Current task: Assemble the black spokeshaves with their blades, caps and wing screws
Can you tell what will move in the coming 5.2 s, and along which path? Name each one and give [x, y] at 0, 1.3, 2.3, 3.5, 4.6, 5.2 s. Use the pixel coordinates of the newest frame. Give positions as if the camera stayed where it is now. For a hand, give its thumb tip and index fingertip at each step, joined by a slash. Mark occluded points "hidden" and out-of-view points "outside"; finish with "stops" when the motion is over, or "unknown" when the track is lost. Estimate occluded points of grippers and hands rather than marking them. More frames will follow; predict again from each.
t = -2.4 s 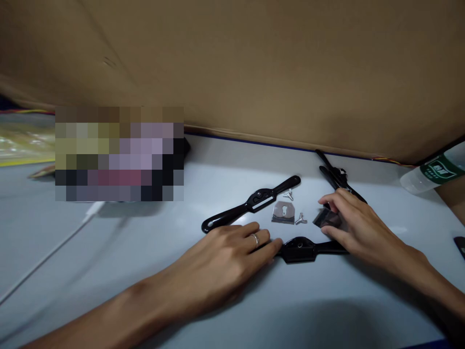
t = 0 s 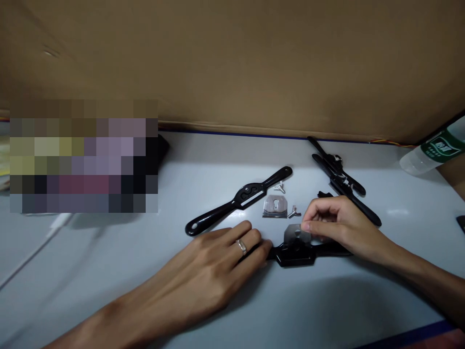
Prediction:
slotted steel blade: [297, 236] [287, 240] stops
silver wing screw: [294, 212] [294, 212] [307, 210] [291, 243] [295, 246] [295, 244]
right hand: [300, 228]/[307, 235] [329, 183]/[332, 193] [305, 213]/[306, 215] [294, 243]/[292, 252] [296, 237]/[299, 247] [303, 238]/[311, 258]

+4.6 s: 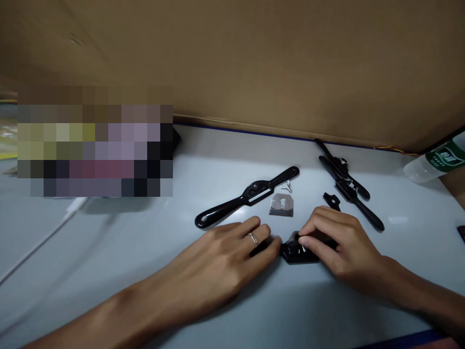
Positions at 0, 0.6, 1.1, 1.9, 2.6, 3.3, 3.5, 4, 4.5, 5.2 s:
right hand: [302, 235]/[305, 245] [309, 237]/[316, 257] [299, 246]/[326, 265] [309, 250]/[318, 265] [302, 239]/[317, 257] [309, 235]/[311, 249] [309, 236]/[313, 250] [310, 242]/[319, 260] [302, 250]/[310, 263] [306, 239]/[317, 257]

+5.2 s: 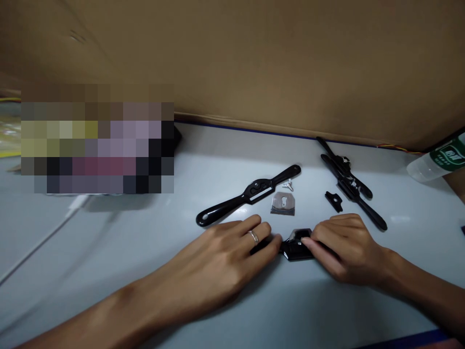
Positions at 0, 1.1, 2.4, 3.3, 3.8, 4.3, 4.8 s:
right hand: [308, 238]/[319, 257] [313, 219]/[301, 218] [313, 219]/[302, 225] [313, 217]/[311, 227] [313, 217]/[312, 228] [314, 215]/[311, 227] [323, 247]/[305, 256]

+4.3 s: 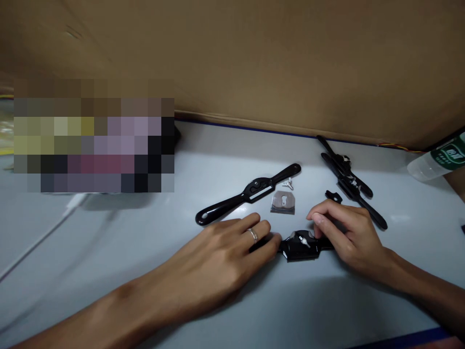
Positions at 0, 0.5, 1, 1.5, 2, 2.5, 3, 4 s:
right hand: [314, 214]/[311, 226] [322, 246]/[305, 255] [320, 235]/[305, 244] [325, 235]/[310, 246] [325, 254]/[302, 257] [327, 238]/[309, 242] [324, 252]/[305, 258] [326, 240]/[308, 242]

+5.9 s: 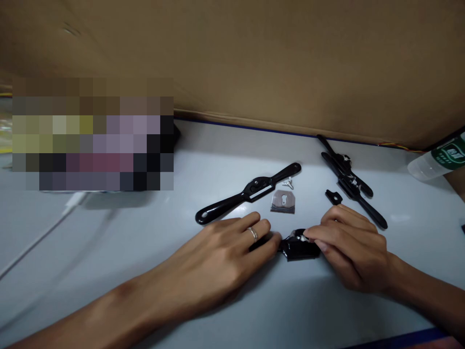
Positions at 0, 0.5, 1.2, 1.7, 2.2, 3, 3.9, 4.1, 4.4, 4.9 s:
right hand: [322, 238]/[304, 242] [323, 239]/[304, 242] [322, 244]/[304, 246] [322, 243]/[304, 246] [318, 238]/[303, 244] [304, 243]/[293, 236] [310, 239]/[296, 242] [310, 240]/[297, 243] stops

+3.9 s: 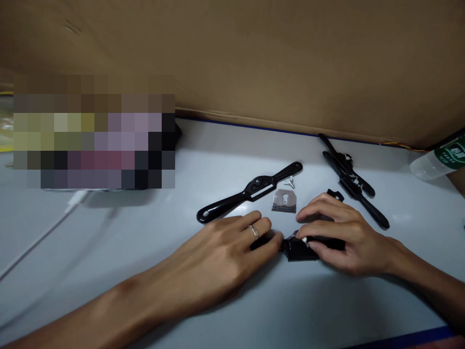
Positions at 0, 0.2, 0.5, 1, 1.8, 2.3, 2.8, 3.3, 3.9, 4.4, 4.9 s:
black spokeshave body: [301, 250] [301, 250] [301, 250] [301, 252] [300, 263] [300, 263] [299, 263] [299, 263] [297, 257] [297, 252] [302, 253]
slotted steel blade: [293, 237] [293, 237] [293, 237] [293, 237] [298, 245] [298, 246] [297, 246] [297, 245] [294, 241] [293, 236] hidden
silver wing screw: [304, 239] [304, 240] [304, 239] [304, 241] [307, 254] [307, 255] [306, 253] [306, 254] [303, 250] [302, 244] [305, 247]
left hand: [264, 242]/[280, 242] [263, 243]/[279, 243] [262, 244]/[278, 246] [261, 244]/[279, 246] [264, 239]/[284, 239] [262, 240]/[285, 239] [262, 240]/[284, 238] [261, 239]/[284, 238] [258, 236]/[281, 235] [256, 234]/[279, 232] [273, 246]/[282, 239]
right hand: [311, 238]/[297, 241] [311, 239]/[298, 242] [311, 239]/[299, 243] [311, 239]/[300, 244] [304, 262]/[307, 262] [305, 264]/[306, 260] [303, 264]/[306, 260] [301, 265]/[306, 258] [300, 256]/[305, 254] [300, 251]/[302, 248] [288, 268]/[295, 239]

